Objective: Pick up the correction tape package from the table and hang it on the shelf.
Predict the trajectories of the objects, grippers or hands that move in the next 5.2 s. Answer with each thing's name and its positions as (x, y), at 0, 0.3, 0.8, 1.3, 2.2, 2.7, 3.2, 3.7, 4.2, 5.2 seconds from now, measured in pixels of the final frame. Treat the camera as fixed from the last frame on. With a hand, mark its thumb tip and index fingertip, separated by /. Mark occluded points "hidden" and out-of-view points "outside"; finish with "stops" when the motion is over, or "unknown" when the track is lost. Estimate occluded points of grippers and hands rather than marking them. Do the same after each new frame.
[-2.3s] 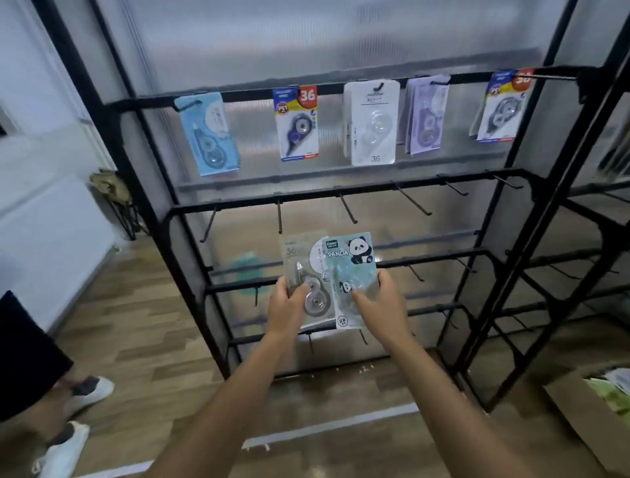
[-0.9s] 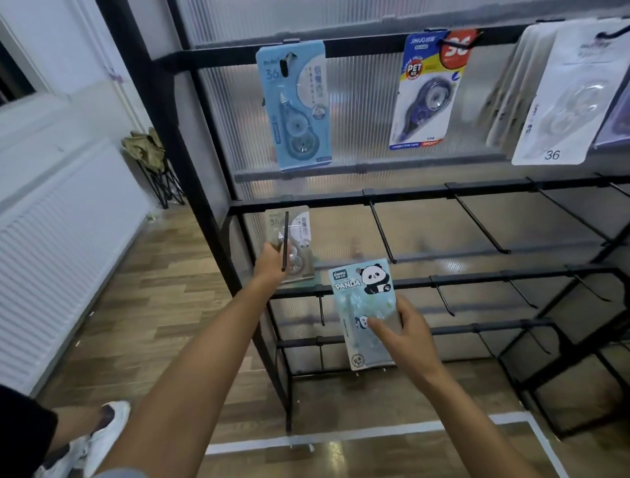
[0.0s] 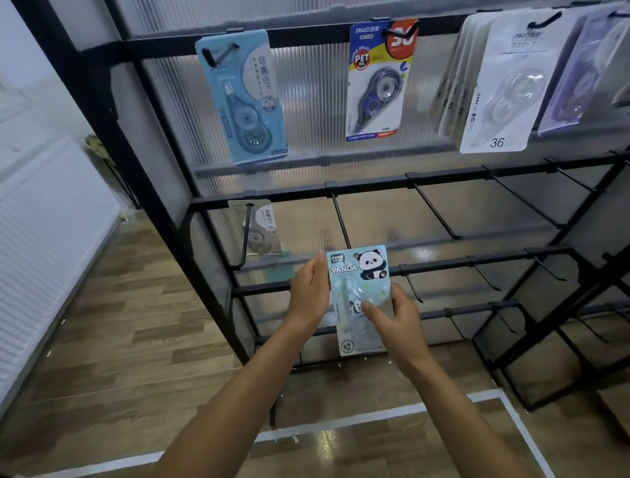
teal panda correction tape package: (361, 300) (359, 296) (338, 230) (334, 216) stops
left hand: (321, 253)/(337, 274) (320, 256)/(333, 278) (317, 258)/(304, 253) (293, 289)/(277, 278) outside unknown
right hand: (360, 300)/(365, 290) (356, 296)/(362, 286) (336, 234)/(347, 233) (318, 285)/(332, 279) outside outside unknown

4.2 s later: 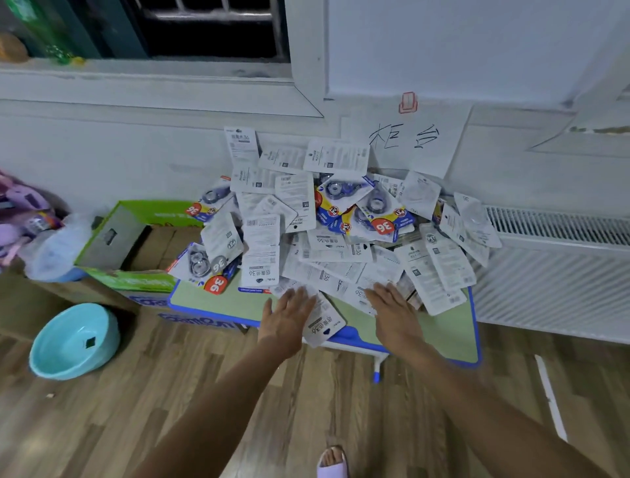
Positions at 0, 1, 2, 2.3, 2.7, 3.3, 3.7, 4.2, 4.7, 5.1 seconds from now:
pink correction tape package: (313, 313) (509, 332) hidden hidden hidden hidden hidden hidden hidden hidden
purple correction tape package: (377, 278) (568, 381) hidden hidden hidden hidden hidden hidden hidden hidden
left hand: (291, 335)/(311, 290) (488, 305)/(501, 320) unknown
right hand: (384, 313)/(367, 282) outside/(627, 383) unknown

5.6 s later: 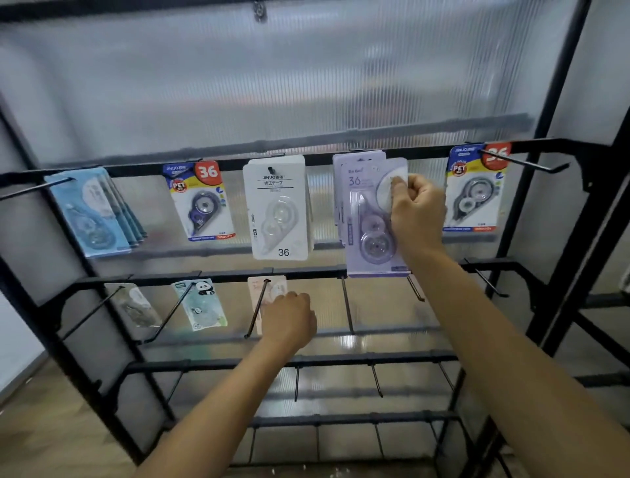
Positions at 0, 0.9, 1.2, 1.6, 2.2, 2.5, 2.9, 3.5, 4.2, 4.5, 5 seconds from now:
purple correction tape package: (378, 217) (363, 200) stops
left hand: (310, 306)/(303, 298) (323, 306)/(316, 302) (288, 319)/(287, 317) (48, 448)/(57, 449) unknown
right hand: (395, 176)/(389, 190) (379, 191)/(387, 195) (306, 270)/(303, 270) (74, 427)/(72, 423) unknown

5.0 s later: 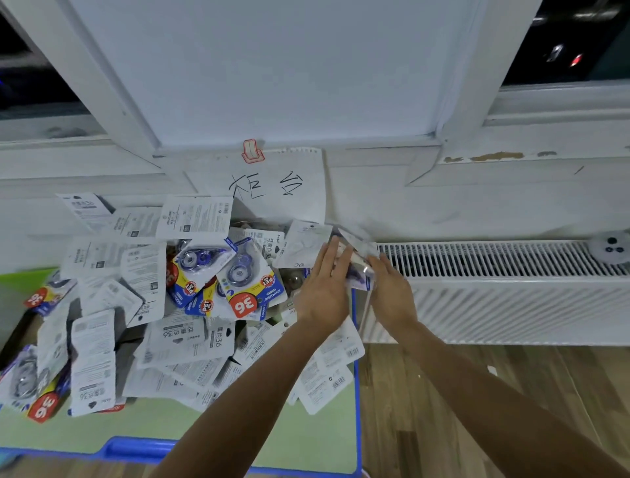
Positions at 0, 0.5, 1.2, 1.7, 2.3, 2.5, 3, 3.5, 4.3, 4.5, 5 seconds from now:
white correction tape package: (357, 244) (375, 277) outside hidden hidden hidden hidden hidden hidden hidden hidden
white correction tape package: (358, 271) (346, 279) outside hidden hidden hidden hidden hidden hidden hidden hidden
left hand: (334, 285)/(346, 240) (341, 317)/(325, 255) outside unknown
right hand: (380, 286)/(370, 254) (394, 320)/(384, 297) outside unknown

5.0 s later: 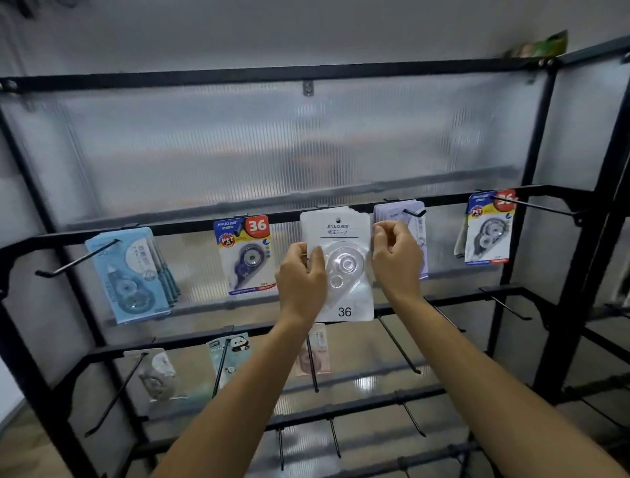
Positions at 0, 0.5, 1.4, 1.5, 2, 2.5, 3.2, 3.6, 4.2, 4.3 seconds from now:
left hand: (317, 245)/(320, 252) (320, 247)/(323, 253) (292, 307)/(279, 303) (259, 331)/(253, 327) outside unknown
right hand: (379, 228)/(375, 229) (357, 231)/(364, 229) (303, 297)/(300, 288) (271, 324)/(266, 310) outside unknown

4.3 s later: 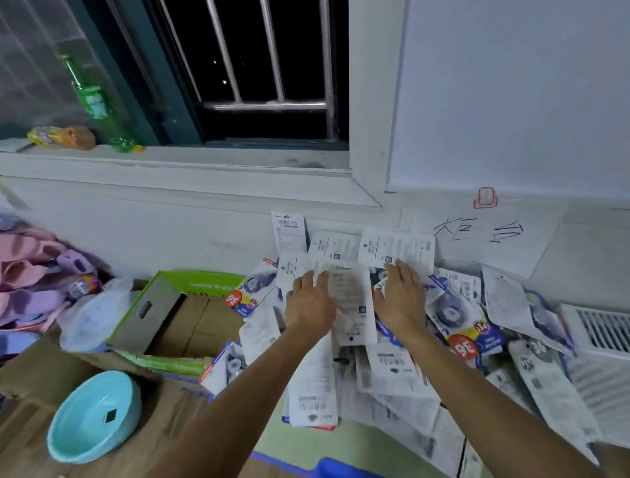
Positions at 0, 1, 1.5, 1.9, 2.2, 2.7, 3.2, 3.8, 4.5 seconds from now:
white correction tape package: (335, 246) (354, 231) (389, 271) (556, 401) outside hidden hidden hidden hidden
white correction tape package: (397, 249) (379, 212) (427, 244) outside hidden hidden hidden hidden hidden
left hand: (327, 295)/(322, 269) (347, 215)/(347, 207) (394, 230)/(385, 205) (566, 367)/(547, 354) outside unknown
right hand: (380, 288)/(388, 264) (385, 207)/(385, 203) (406, 245)/(416, 239) (627, 405)/outside unknown

